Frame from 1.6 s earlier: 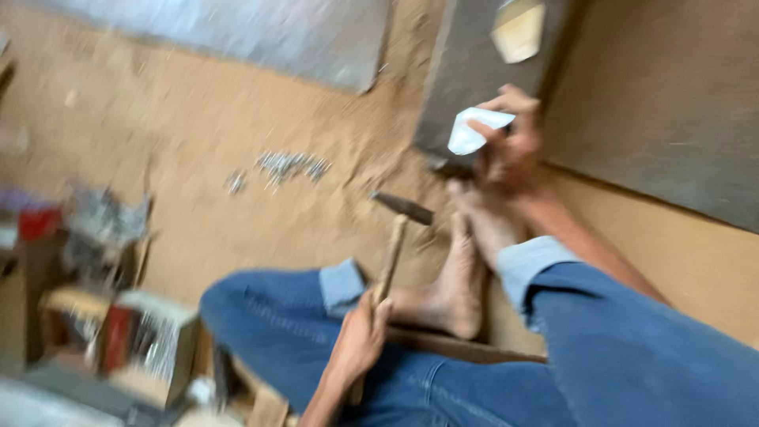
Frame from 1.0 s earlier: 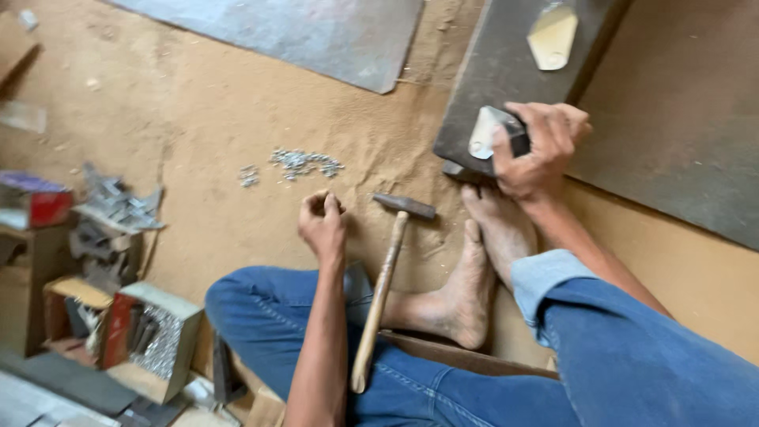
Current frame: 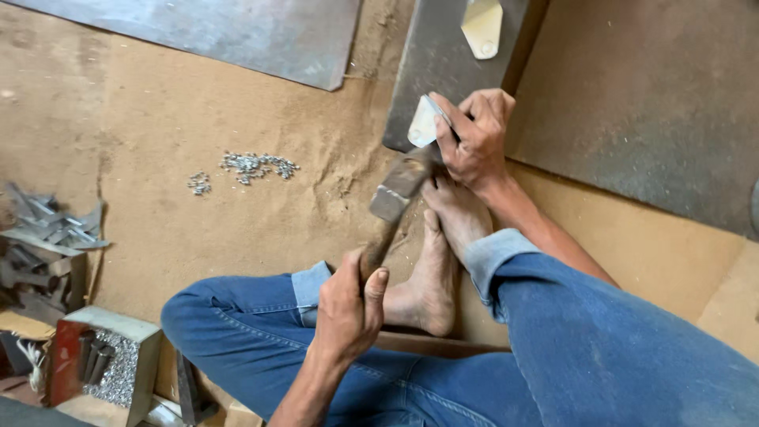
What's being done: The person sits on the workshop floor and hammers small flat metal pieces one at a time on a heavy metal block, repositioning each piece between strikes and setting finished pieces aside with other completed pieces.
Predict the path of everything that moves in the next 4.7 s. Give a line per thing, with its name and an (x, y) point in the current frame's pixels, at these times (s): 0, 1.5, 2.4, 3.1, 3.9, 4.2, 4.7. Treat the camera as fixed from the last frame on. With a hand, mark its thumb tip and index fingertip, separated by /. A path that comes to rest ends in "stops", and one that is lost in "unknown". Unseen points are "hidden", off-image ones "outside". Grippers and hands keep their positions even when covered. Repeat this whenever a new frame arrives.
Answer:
wooden-handled hammer: (379, 237) (349, 267) stops
bent metal corner bracket: (482, 28) (482, 28) (483, 36) (485, 112) (469, 133) stops
left hand: (377, 279)/(372, 260) (289, 182)/(259, 180) (266, 195)/(262, 185) (401, 149)/(389, 132) (374, 156)/(371, 152) (340, 168)/(341, 159) (355, 163)/(351, 164)
right hand: (437, 120)/(433, 100) outside (453, 43)/(489, 16) (453, 114)/(492, 97) (472, 133)/(489, 118) (478, 134)/(495, 119) (480, 136)/(497, 121)

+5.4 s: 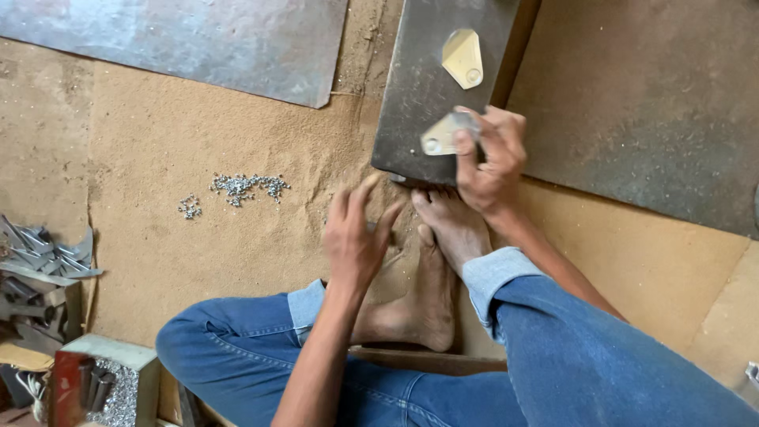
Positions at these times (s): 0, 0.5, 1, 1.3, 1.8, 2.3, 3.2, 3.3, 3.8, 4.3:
wooden-handled hammer: (362, 263) (375, 246) (352, 280) (353, 237) (356, 286) (356, 286) (396, 251) (410, 272) (352, 275) (341, 289)
bent metal corner bracket: (447, 134) (423, 135) (419, 139) (421, 136) (435, 139) (454, 131) (428, 135) (427, 138) (425, 138) hidden
left hand: (401, 208)/(370, 179) (366, 306)/(360, 292) (330, 291)/(293, 284) (352, 291)/(340, 289) (289, 179)/(282, 178) (375, 181)/(369, 170) (379, 306)/(365, 283) (387, 283)/(370, 260) (365, 257)/(351, 247) (318, 261)/(312, 256)
right hand: (460, 129)/(459, 112) (436, 133)/(429, 113) (432, 132)/(426, 116) (438, 135)/(428, 118) (445, 131)/(454, 117) (464, 133)/(471, 120) (442, 137)/(438, 116) (438, 137)/(436, 117) (438, 137)/(431, 114) (431, 212)/(419, 198)

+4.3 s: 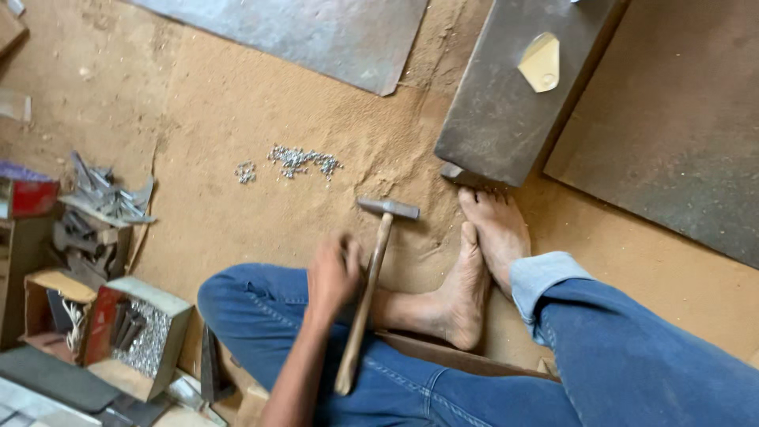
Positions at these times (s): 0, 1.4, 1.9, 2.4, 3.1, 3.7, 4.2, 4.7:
wooden-handled hammer: (372, 273) (383, 266) (449, 201) (469, 193) (399, 271) (419, 236) (419, 236) (447, 240)
bent metal corner bracket: (540, 63) (488, 128) (479, 129) (482, 127) (512, 148) (495, 129) (503, 124) (488, 134)
left hand: (355, 242)/(349, 237) (388, 273)/(380, 250) (419, 247)/(406, 238) (418, 241)/(401, 233) (379, 285)/(367, 281) (322, 177)/(317, 179) (463, 171)/(444, 150) (403, 286)/(402, 265)
right hand: (474, 212)/(464, 196) (501, 127)/(500, 109) (495, 129)/(490, 110) (494, 129)/(491, 108) (508, 143)/(512, 138) (503, 129)/(527, 106) (515, 125)/(523, 105) (496, 132)/(499, 110)

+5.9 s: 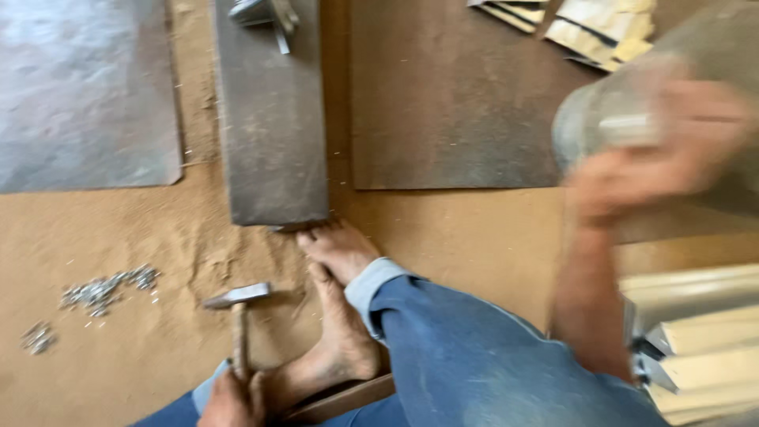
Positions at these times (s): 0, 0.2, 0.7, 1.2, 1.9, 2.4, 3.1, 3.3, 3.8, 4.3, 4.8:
wooden-handled hammer: (241, 350) (242, 348) (242, 348) (242, 348) (242, 348) (259, 301) (265, 283) (264, 330) (258, 343) (264, 329) (271, 313)
bent metal corner bracket: hidden hidden hidden (305, 98) (313, 175) (277, 191) (272, 194) (297, 182) (300, 172) (296, 176) (278, 189)
left hand: (261, 372)/(236, 364) (230, 346)/(215, 336) (153, 285)/(145, 292) (183, 279)/(180, 275) (286, 244)/(246, 227) (271, 374)/(270, 363) (262, 319)/(238, 308) (276, 362)/(271, 365) (251, 299)/(246, 293) (294, 258)/(254, 237) (283, 364)/(268, 352)
right hand: (305, 245)/(298, 224) (316, 245)/(312, 233) (324, 55)/(328, 5) (310, 92)/(310, 69) (312, 166)/(319, 155) (288, 184)/(278, 170) (284, 186)/(271, 173) (300, 178)/(287, 168) (309, 171)/(311, 152) (305, 172)/(301, 154) (290, 190)/(277, 171)

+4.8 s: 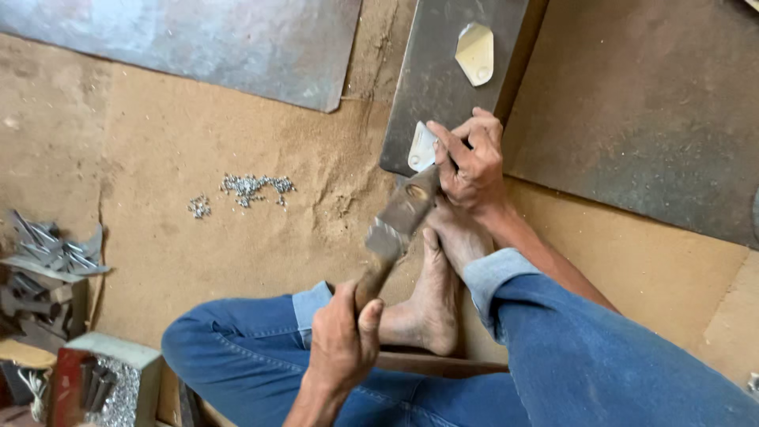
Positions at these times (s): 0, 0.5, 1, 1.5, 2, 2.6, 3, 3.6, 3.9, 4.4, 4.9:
wooden-handled hammer: (382, 259) (373, 306) (341, 280) (342, 289) (342, 289) (342, 289) (370, 254) (382, 261) (361, 280) (351, 285) (351, 285)
bent metal corner bracket: (476, 53) (476, 53) (476, 53) (476, 53) (470, 55) (447, 136) (417, 137) (417, 140) (459, 137) (438, 126) (442, 119)
left hand: (374, 307)/(364, 291) (377, 272)/(352, 255) (343, 303)/(327, 295) (279, 190)/(271, 192) (268, 205)/(267, 203) (380, 238)/(357, 211) (365, 306)/(363, 288) (366, 249)/(352, 234) (361, 307)/(351, 298) (273, 207)/(271, 205) (415, 151)/(406, 145)
right hand: (433, 151)/(429, 128) (435, 146)/(427, 127) (425, 215)/(423, 201) (452, 186)/(457, 156) (451, 69)/(492, 29) (456, 132)/(456, 115) (432, 134)/(428, 114) (434, 139)/(424, 116) (453, 145)/(443, 132) (449, 127)/(459, 113) (448, 123)/(458, 107)

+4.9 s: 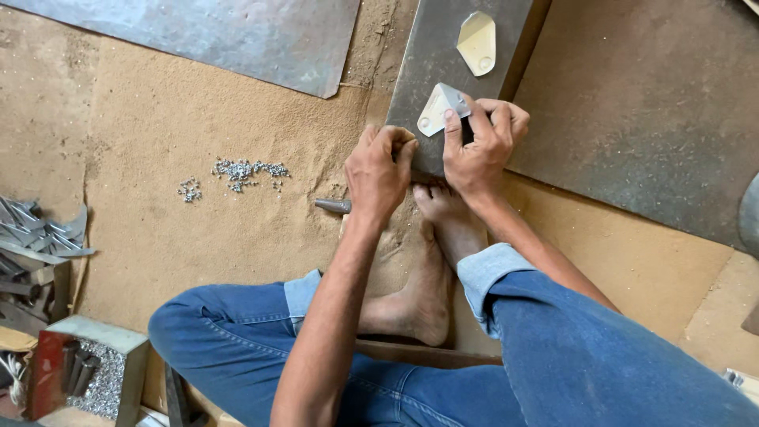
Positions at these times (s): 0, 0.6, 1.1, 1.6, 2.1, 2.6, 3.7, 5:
wooden-handled hammer: (342, 221) (372, 248) (358, 214) (335, 272) stops
bent metal corner bracket: (442, 109) (418, 127) (418, 123) hidden hidden hidden hidden hidden
bent metal corner bracket: (477, 43) (477, 43) (477, 43) (477, 43) (477, 43) (471, 58) (456, 53) (449, 81)
left hand: (414, 141)/(405, 135) (363, 294)/(357, 273) (361, 250)/(342, 234) (339, 294)/(327, 289) (272, 177)/(262, 178) (324, 186)/(322, 183) (356, 228)/(346, 210) (357, 229)/(348, 212)
right hand: (448, 114)/(459, 97) (429, 127)/(428, 106) (428, 132)/(420, 113) (424, 207)/(418, 190) (449, 186)/(453, 156) (444, 69)/(487, 27) (471, 64)/(470, 19) (470, 95)/(490, 53)

